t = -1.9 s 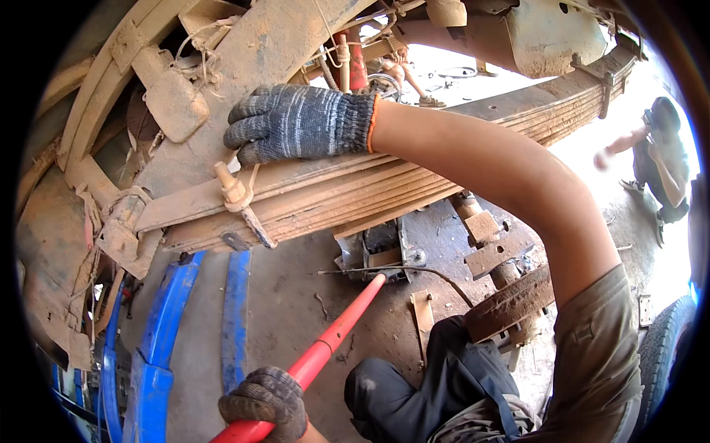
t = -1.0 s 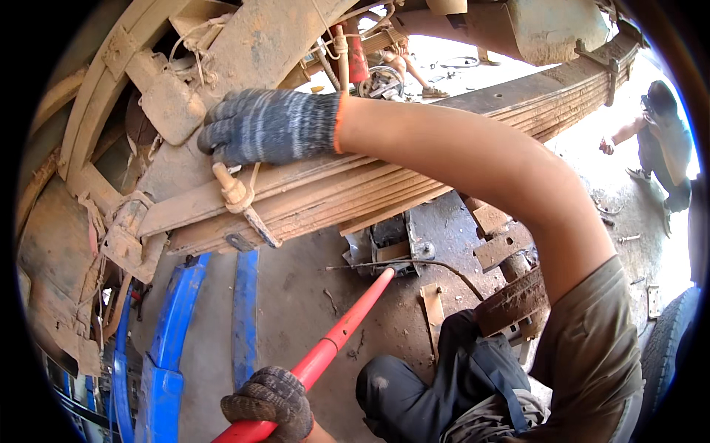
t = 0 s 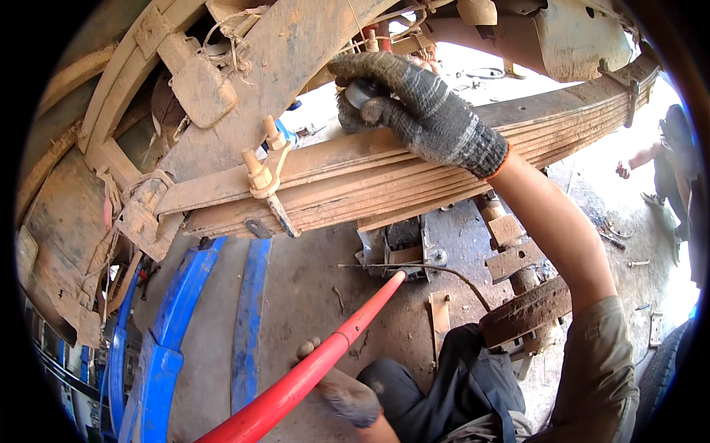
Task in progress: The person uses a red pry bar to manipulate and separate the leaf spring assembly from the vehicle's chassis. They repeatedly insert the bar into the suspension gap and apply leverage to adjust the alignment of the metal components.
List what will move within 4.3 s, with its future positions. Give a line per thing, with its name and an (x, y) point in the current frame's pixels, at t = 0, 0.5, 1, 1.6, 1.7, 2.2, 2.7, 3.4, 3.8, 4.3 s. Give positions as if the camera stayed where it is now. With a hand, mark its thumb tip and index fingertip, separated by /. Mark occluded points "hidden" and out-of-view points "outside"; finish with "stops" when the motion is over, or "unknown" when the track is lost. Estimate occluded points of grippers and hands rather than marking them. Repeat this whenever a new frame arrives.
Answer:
wire cup brush: (359, 102) (363, 116) (340, 139) (352, 125) (354, 127) (346, 133) (353, 124) (269, 124) (287, 128) (278, 122)
left hand: (329, 389)/(315, 367) (388, 442)/(392, 441) (177, 270)/(173, 248) (335, 135)/(355, 96) (340, 141)/(359, 110) (343, 116)/(348, 98) (358, 141)/(365, 110) (287, 127)/(299, 104) (310, 128)/(311, 119) (297, 125)/(296, 120)
right hand: (364, 101)/(339, 74) (362, 130)/(336, 83) (347, 143)/(331, 96) (352, 145)/(359, 110) (360, 137)/(368, 99) (351, 82)/(372, 89) (362, 74)/(379, 105) (368, 119)/(345, 96) (367, 122)/(335, 100) (379, 127)/(334, 107)

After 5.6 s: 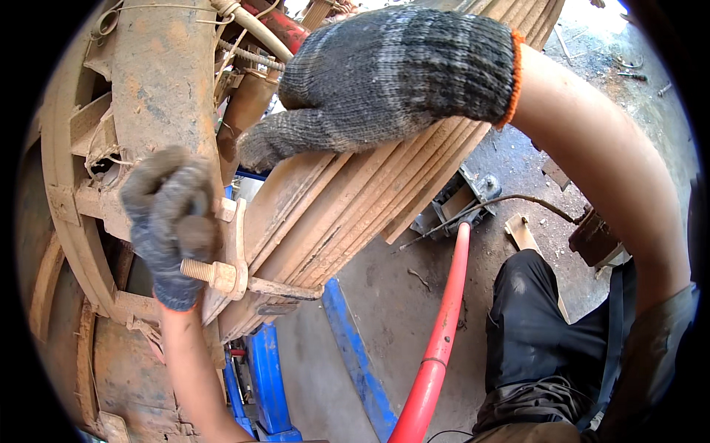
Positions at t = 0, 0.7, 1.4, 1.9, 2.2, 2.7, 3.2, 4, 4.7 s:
wire cup brush: (193, 230) (174, 224) (183, 222) (160, 229) (187, 221) (115, 233) (197, 203) (147, 217) (145, 248)
left hand: (209, 222)/(197, 170) (190, 207)/(149, 190) (181, 209)/(163, 193) (160, 218)/(143, 200) (168, 217)/(177, 187) (111, 211)/(100, 201) (198, 203)/(189, 177) (141, 228)/(128, 209) (162, 261)/(127, 248)
right hand: (245, 150)/(283, 122) (268, 160)/(334, 116) (277, 171)/(331, 127) (274, 164)/(330, 121) (275, 164)/(327, 124) (272, 170)/(326, 127) (291, 157)/(350, 114) (283, 163)/(334, 117) (288, 148)/(317, 117)

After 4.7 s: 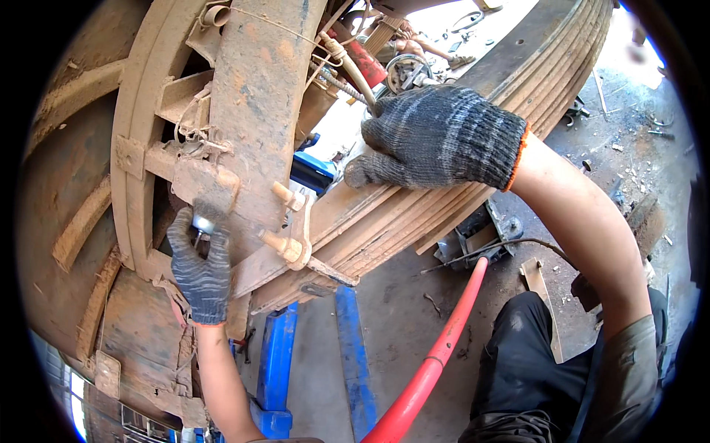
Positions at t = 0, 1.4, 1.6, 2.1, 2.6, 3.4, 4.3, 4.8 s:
wire cup brush: (209, 215) (212, 188) (245, 205) (230, 195) (251, 207) (248, 201) (208, 197) (224, 191)
left hand: (222, 229)/(190, 211) (177, 193)/(198, 151) (243, 202)/(217, 167) (227, 192)/(208, 162) (258, 205)/(240, 171) (253, 200)/(239, 171) (183, 201)/(167, 178) (200, 195)/(218, 175)
right hand: (361, 166)/(383, 145) (360, 157)/(392, 138) (363, 164)/(394, 144) (356, 164)/(398, 146) (347, 182)/(390, 156) (347, 180)/(397, 154) (346, 187)/(378, 149) (338, 180)/(387, 154)

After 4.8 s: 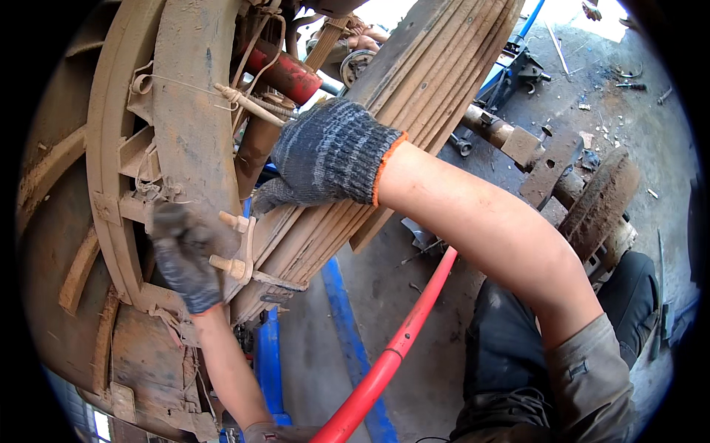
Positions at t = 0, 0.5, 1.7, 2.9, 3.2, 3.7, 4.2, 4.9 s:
wire cup brush: (183, 225) (204, 207) (235, 198) (239, 196) (222, 195) (232, 185) (213, 204) (238, 197)
left hand: (164, 233)/(176, 212) (196, 236)/(192, 172) (197, 261)/(200, 245) (239, 255)/(234, 247) (234, 255)/(230, 248) (235, 253)/(234, 248) stops
right hand: (260, 203)/(309, 167) (276, 200)/(294, 156) (239, 204)/(235, 184) (252, 208)/(242, 186) (240, 208)/(230, 181) (241, 199)/(241, 165) (232, 206)/(223, 176) (248, 215)/(248, 173)

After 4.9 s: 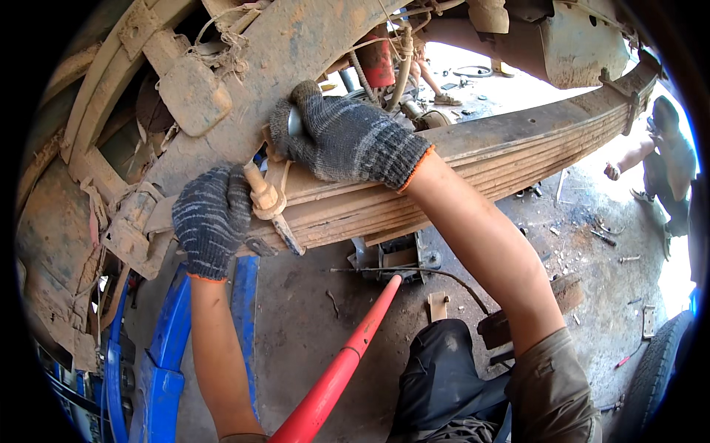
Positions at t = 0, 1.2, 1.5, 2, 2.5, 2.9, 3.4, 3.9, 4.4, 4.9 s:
wire cup brush: (287, 124) (278, 130) (278, 70) (274, 117) (272, 97) (272, 122) (271, 120) (276, 117) (267, 120) (279, 124)
left hand: (237, 178)/(234, 176) (238, 176)/(235, 172) (236, 174)/(232, 169) (238, 174)/(233, 173) (161, 316)/(157, 287) (373, 392)/(381, 392) (370, 355)/(376, 353) (440, 282)/(447, 284) (456, 273)/(460, 280) (464, 282)/(467, 291)
right hand: (289, 149)/(310, 110) (282, 155)/(298, 119) (270, 89)/(295, 54) (278, 141)/(295, 110) (273, 120)/(292, 89) (278, 149)/(290, 112) (271, 151)/(289, 110) (284, 151)/(293, 111) (277, 148)/(282, 108) (286, 147)/(294, 108)

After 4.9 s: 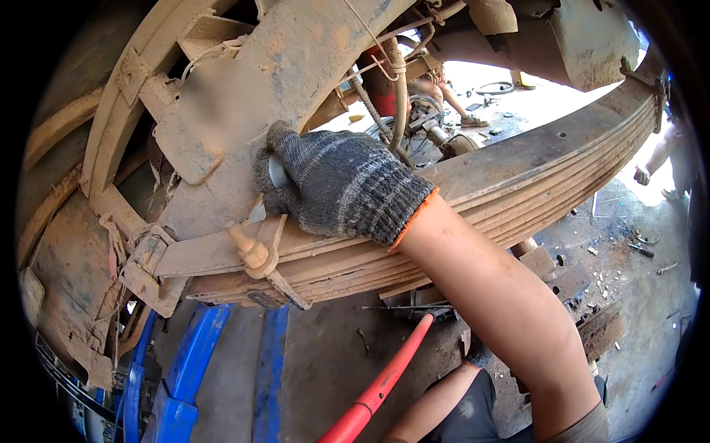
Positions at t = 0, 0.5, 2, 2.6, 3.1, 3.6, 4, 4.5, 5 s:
wire cup brush: (272, 171) (249, 152) (256, 156) (284, 174) (248, 162) (261, 164) (265, 165) (273, 174) (253, 152)
left hand: (496, 320)/(500, 328) (496, 331)/(494, 326) (495, 335)/(498, 334) (494, 336)/(497, 336) (498, 340)/(498, 336) (498, 342)/(498, 338) (506, 347)/(504, 341) stops
right hand: (280, 195)/(288, 151) (259, 159)/(271, 116) (267, 177)/(272, 141) (287, 186)/(304, 156) (256, 181)/(274, 145) (267, 189)/(279, 147) (275, 189)/(284, 152) (279, 188)/(283, 153) (258, 160)/(275, 132)

